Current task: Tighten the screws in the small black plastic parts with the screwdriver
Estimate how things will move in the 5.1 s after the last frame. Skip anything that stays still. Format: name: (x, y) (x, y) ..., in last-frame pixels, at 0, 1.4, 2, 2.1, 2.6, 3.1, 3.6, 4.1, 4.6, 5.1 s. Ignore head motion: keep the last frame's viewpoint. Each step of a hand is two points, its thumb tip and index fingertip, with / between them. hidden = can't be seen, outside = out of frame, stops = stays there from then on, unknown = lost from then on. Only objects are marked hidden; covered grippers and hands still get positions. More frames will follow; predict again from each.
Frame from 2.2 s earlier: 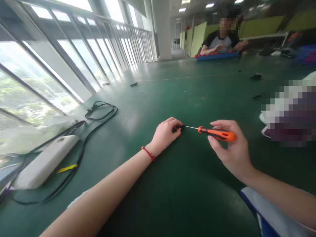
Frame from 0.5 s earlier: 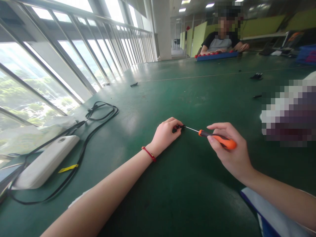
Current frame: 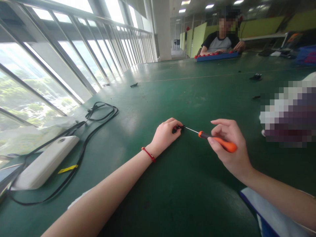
orange and black screwdriver: (211, 138) (211, 136) (213, 130) (212, 134) (211, 129) (212, 134) (213, 130) (213, 134) (212, 129) (212, 135)
right hand: (208, 138)/(210, 127) (208, 136)/(209, 130) (210, 135)/(217, 122) (210, 134)/(211, 129) (211, 135)/(217, 121) (211, 134)/(213, 128) (213, 133)/(220, 122) (211, 134)/(212, 128) (212, 133)/(220, 123) (212, 134)/(211, 129)

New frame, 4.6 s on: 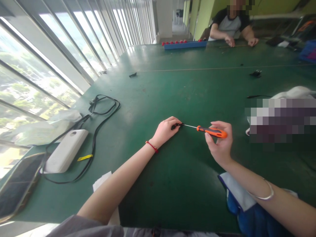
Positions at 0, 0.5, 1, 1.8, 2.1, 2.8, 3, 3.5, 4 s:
orange and black screwdriver: (205, 130) (205, 135) (205, 132) (205, 135) (205, 133) (205, 135) (201, 135) (199, 135) (208, 121)
left hand: (179, 126)/(183, 125) (179, 126)/(183, 126) (179, 126)/(183, 125) (179, 126)/(183, 125) (180, 126)/(183, 126) (179, 126)/(183, 126) (179, 126)/(183, 126) (176, 124)/(176, 122) (177, 126)/(179, 123)
right hand: (205, 134)/(212, 126) (205, 134)/(205, 129) (205, 135)/(209, 129) (205, 135)/(207, 129) (207, 135)/(210, 126) (205, 136)/(205, 130) (205, 136)/(209, 128) (200, 134)/(198, 136) (208, 124)/(208, 122)

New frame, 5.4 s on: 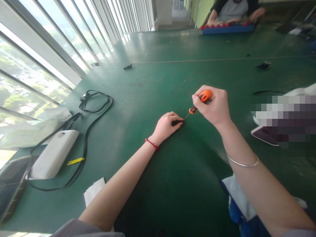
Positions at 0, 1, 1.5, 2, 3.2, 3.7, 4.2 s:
left hand: (182, 123)/(184, 122) (182, 124)/(184, 121) (174, 127)/(177, 128) (175, 124)/(176, 127) (173, 118)/(177, 117) (176, 119)/(177, 121) (177, 120)/(177, 121)

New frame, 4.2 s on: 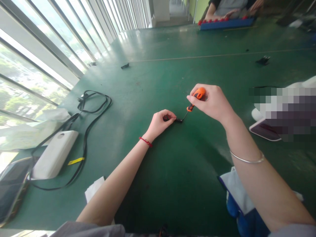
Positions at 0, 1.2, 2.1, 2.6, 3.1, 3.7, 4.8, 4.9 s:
left hand: (175, 118)/(175, 119) (174, 119)/(175, 119) (176, 122)/(177, 121) (176, 121)/(178, 121) (177, 120)/(177, 123) (179, 123)/(179, 119) stops

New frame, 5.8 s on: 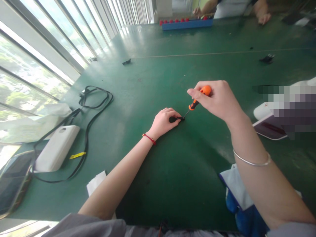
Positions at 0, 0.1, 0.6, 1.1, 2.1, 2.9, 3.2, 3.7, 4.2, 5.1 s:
orange and black screwdriver: (197, 102) (196, 103) (194, 105) (203, 122) (204, 129) (199, 133) (206, 127) (194, 112) (191, 114) (187, 115)
right hand: (189, 93)/(195, 99) (190, 96)/(193, 98) (188, 102)/(193, 97) (205, 116)/(206, 116) (201, 131)/(209, 122) (195, 133)/(198, 125) (210, 124)/(204, 126) (190, 113)/(188, 113) (187, 119)/(184, 117) (184, 122)/(181, 119)

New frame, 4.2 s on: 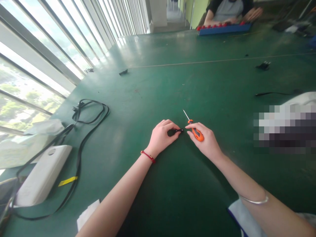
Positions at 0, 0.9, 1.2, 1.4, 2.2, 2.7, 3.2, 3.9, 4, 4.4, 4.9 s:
orange and black screwdriver: (193, 127) (189, 127) (189, 126) (190, 127) (194, 124) (206, 119) (207, 120) (208, 122) (208, 122) hidden hidden
small black plastic part: (175, 131) (178, 133) (179, 132) (179, 131) (180, 131) (180, 135) (114, 123) (98, 133) stops
left hand: (179, 132)/(180, 132) (180, 133)/(181, 133) (181, 132)/(181, 132) (182, 132)/(181, 131) (180, 131)/(179, 132) (182, 137)/(182, 137) (119, 125)/(117, 123) (96, 133)/(95, 131) (96, 133)/(95, 131) (97, 134)/(96, 133) (100, 135)/(95, 126)
right hand: (189, 133)/(186, 130) (186, 134)/(183, 132) (185, 134)/(183, 132) (186, 133)/(184, 131) (188, 130)/(187, 128) (203, 120)/(200, 121) unknown

